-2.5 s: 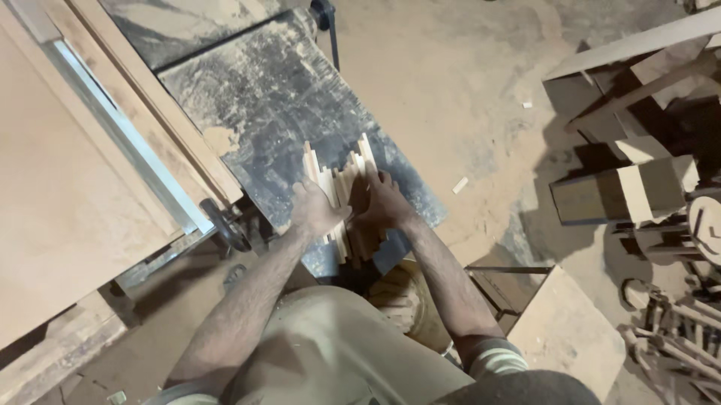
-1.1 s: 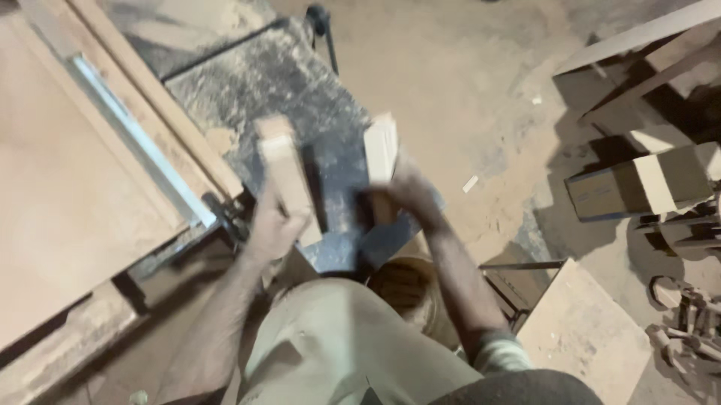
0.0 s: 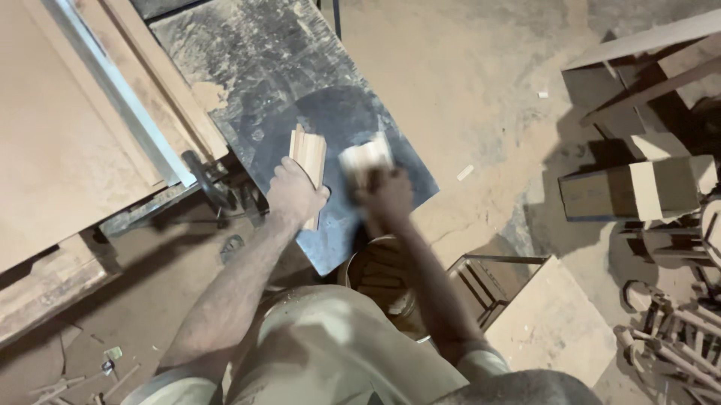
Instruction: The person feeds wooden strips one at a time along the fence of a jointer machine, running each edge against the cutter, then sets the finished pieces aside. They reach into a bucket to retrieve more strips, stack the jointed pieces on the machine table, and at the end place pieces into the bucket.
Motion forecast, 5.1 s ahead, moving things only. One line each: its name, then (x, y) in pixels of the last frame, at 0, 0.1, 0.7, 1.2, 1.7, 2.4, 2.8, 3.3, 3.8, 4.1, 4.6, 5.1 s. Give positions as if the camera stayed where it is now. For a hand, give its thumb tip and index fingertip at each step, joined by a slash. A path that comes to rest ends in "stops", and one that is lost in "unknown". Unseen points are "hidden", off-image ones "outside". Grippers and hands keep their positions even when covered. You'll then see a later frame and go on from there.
bundle of wooden strips: (368, 180) (334, 181) (338, 168) (342, 168) (354, 177) (353, 191) (337, 183) (335, 175) (340, 167) (346, 172) (355, 179) (337, 186)
reddish wooden strip: hidden hidden (286, 176) (172, 144) (146, 106) outside outside outside outside outside outside hidden
light tan wooden strip: hidden hidden hidden hidden hidden hidden hidden (252, 147) (148, 135) (112, 96) (47, 5) outside
left hand: (324, 188)/(289, 169) (328, 186)/(292, 169) (282, 174)/(273, 166) (177, 145)/(164, 133) (159, 113)/(144, 97) outside (311, 182)/(300, 166) (255, 169)/(238, 142) (180, 145)/(166, 133) (162, 123)/(148, 105) (110, 52)/(94, 35) (123, 25)/(108, 4)
right hand: (360, 182)/(381, 167) (341, 191)/(360, 166) (319, 195)/(347, 155) (326, 193)/(356, 140) (341, 208)/(369, 155) (339, 220)/(376, 168) (323, 207)/(363, 156) (321, 195)/(351, 148) (324, 191)/(352, 144) (333, 201)/(358, 153) (342, 216)/(367, 163) (323, 215)/(364, 170)

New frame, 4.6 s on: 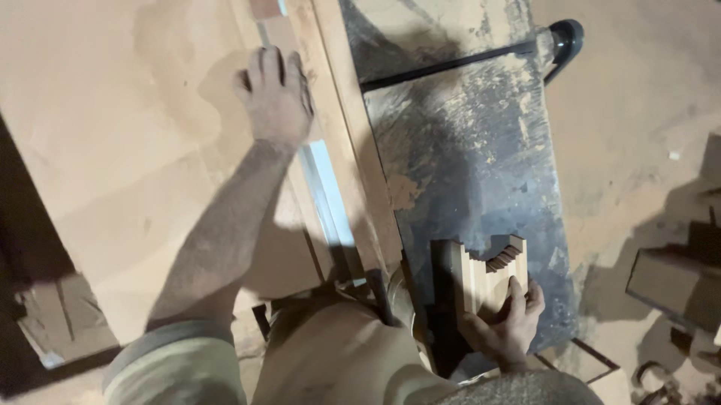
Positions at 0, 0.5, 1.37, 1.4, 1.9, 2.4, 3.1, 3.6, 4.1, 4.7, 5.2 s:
bundle of wooden strips: (495, 287) (473, 287) (475, 258) (474, 256) (483, 242) (487, 254) (493, 269) (478, 262) (463, 232) (476, 237) (480, 246)
light tan wooden strip: (293, 81) (305, 73) (293, 53) (293, 52) (285, 40) hidden hidden hidden hidden hidden hidden
pinkish brown wooden strip: hidden hidden hidden hidden (345, 222) (336, 203) (295, 80) hidden hidden (272, 18) hidden
beige wooden strip: hidden hidden hidden hidden hidden hidden hidden hidden (423, 224) (338, 208) (330, 186)
left hand: (300, 80)/(291, 56) (332, 69)/(323, 37) (445, 257)/(434, 227) (445, 255)/(434, 225) (339, 233)/(322, 206) (335, 204)/(327, 183) (305, 87)/(285, 56) (381, 151)/(374, 114) (427, 220)/(425, 216) (335, 199)/(324, 179) (330, 186)/(323, 160)
right hand: (466, 315)/(516, 280) (452, 315)/(506, 280) (450, 321)/(485, 277) (450, 318)/(483, 274) (453, 274)/(500, 231) (459, 289)/(507, 246) (465, 306)/(516, 266) (441, 296)/(493, 252) (430, 257)/(471, 225) (449, 258)/(492, 224) (454, 269)/(498, 238)

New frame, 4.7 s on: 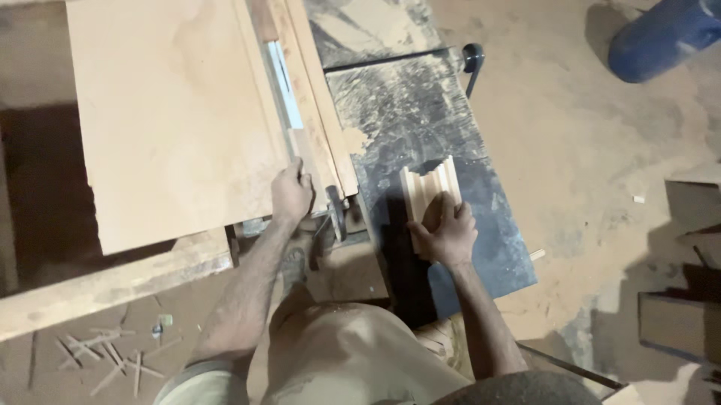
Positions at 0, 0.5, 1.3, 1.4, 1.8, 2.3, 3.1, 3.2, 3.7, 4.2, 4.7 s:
bundle of wooden strips: (433, 205) (437, 213) (437, 219) (438, 216) (430, 207) (418, 206) (433, 202) (432, 201) (436, 208) (435, 193) (419, 184)
beige wooden strip: (308, 171) (301, 152) (263, 24) (265, 11) (260, 11) (260, 11) (260, 11) (260, 11) (260, 11) hidden hidden
pale cream wooden strip: hidden hidden hidden hidden hidden (369, 194) (309, 169) (306, 158) (288, 96) outside hidden
left hand: (307, 172)/(298, 155) (303, 162)/(298, 141) (264, 16)/outside outside (413, 208)/(393, 189) (354, 203)/(347, 175) (311, 166)/(305, 149) (307, 157)/(302, 140) (287, 93)/(283, 78) outside (410, 197)/(413, 174)
right hand: (410, 226)/(445, 193) (417, 239)/(451, 204) (414, 242)/(454, 214) (412, 241)/(454, 213) (409, 231)/(447, 201) (396, 230)/(428, 202) (414, 220)/(443, 190) (414, 223)/(445, 191) (417, 235)/(448, 202) (420, 227)/(446, 198) (395, 213)/(424, 187)

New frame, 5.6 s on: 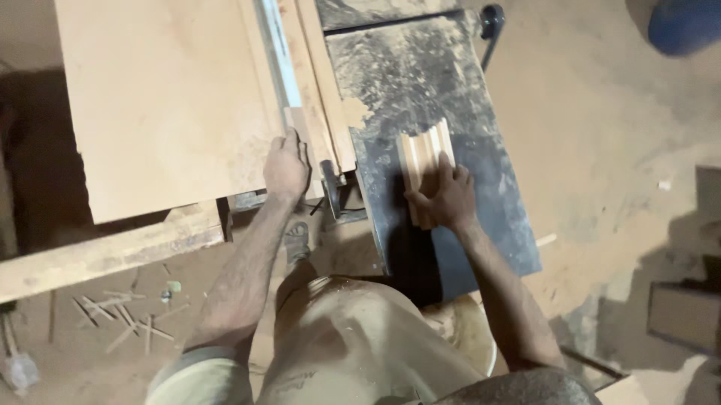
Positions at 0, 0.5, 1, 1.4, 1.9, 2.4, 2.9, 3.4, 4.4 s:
bundle of wooden strips: (428, 172) (435, 179) (440, 183) (434, 181) (429, 161) (430, 159) (433, 169) (435, 176) (432, 184)
greyish beige wooden strip: (304, 152) (294, 103) (276, 19) outside outside outside outside outside hidden
red-brown and cream wooden strip: hidden hidden hidden hidden hidden (297, 143) (286, 82) outside outside
left hand: (302, 146)/(294, 130) (299, 106)/(291, 88) (281, 24)/(272, 8) (307, 12)/(314, 7) (422, 163)/(417, 148) (298, 127)/(294, 106) (300, 114)/(293, 92) (278, 31)/(271, 10) (413, 172)/(411, 167)
right hand: (408, 196)/(444, 152) (418, 206)/(450, 162) (421, 219)/(458, 175) (416, 209)/(458, 169) (413, 183)/(449, 148) (408, 174)/(443, 141) (412, 190)/(445, 155) (415, 203)/(452, 168) (414, 202)/(450, 175)

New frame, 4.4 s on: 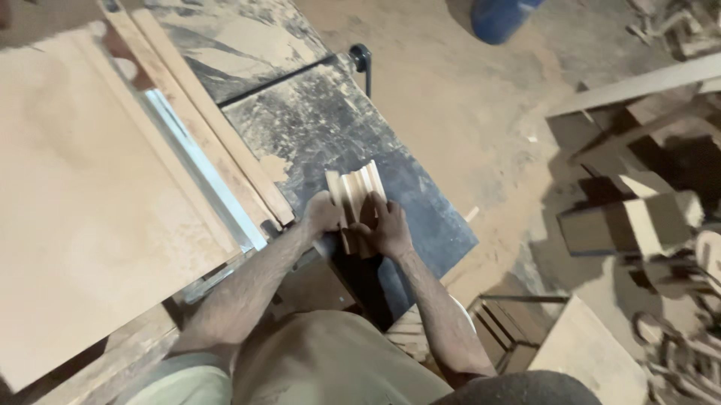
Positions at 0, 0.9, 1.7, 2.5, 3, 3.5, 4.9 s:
tan wooden strip: (339, 211) (208, 178) (116, 53) (131, 65) hidden hidden hidden
pale cream wooden strip: hidden hidden hidden (269, 168) (231, 211) (183, 144) (130, 69)
left hand: (343, 202)/(339, 197) (223, 190)/(211, 173) (145, 66)/(126, 52) (261, 172)/(232, 148) (239, 209)/(223, 196) (196, 159)/(183, 142) (358, 201)/(350, 195)
right hand: (354, 227)/(374, 193) (360, 237)/(378, 199) (363, 240)/(384, 201) (343, 221)/(368, 175) (351, 223)/(363, 184) (362, 236)/(376, 189) (356, 220)/(375, 189)

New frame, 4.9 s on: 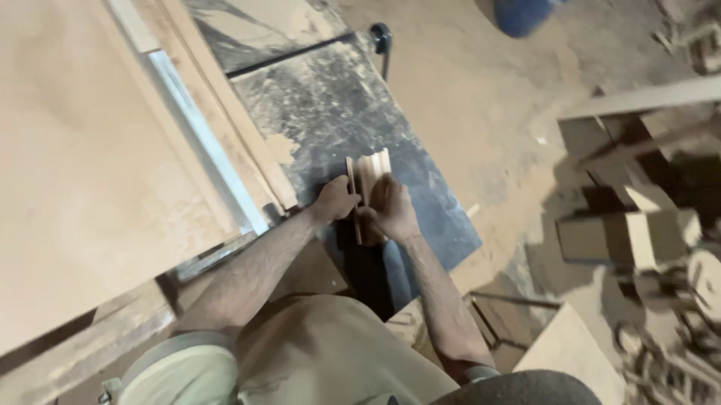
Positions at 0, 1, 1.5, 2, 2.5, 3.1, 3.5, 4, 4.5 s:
bundle of wooden strips: (374, 194) (383, 202) (380, 197) (371, 186) (370, 202) (375, 198) (379, 208) (380, 211) (373, 203)
pale cream wooden strip: (135, 24) (135, 24) outside hidden hidden hidden hidden hidden hidden
beige wooden strip: (354, 200) (193, 125) (131, 16) (129, 14) (129, 14) (129, 14) (129, 14) outside hidden
pale beige wooden strip: hidden hidden hidden hidden (349, 203) (234, 184) (206, 141) (153, 48) (138, 24)
left hand: (364, 191)/(355, 184) (210, 146)/(200, 126) (151, 36)/(141, 23) (343, 173)/(331, 170) (349, 187)/(344, 190) (233, 179)/(222, 168) (206, 142)/(197, 123) (153, 41)/(141, 24) (350, 189)/(338, 183)
right hand: (360, 211)/(383, 181) (370, 220)/(394, 181) (367, 213)/(401, 178) (358, 202)/(392, 169) (360, 213)/(381, 189) (364, 210)/(385, 183) (371, 222)/(391, 192) (370, 225)/(394, 198) (361, 217)/(386, 187)

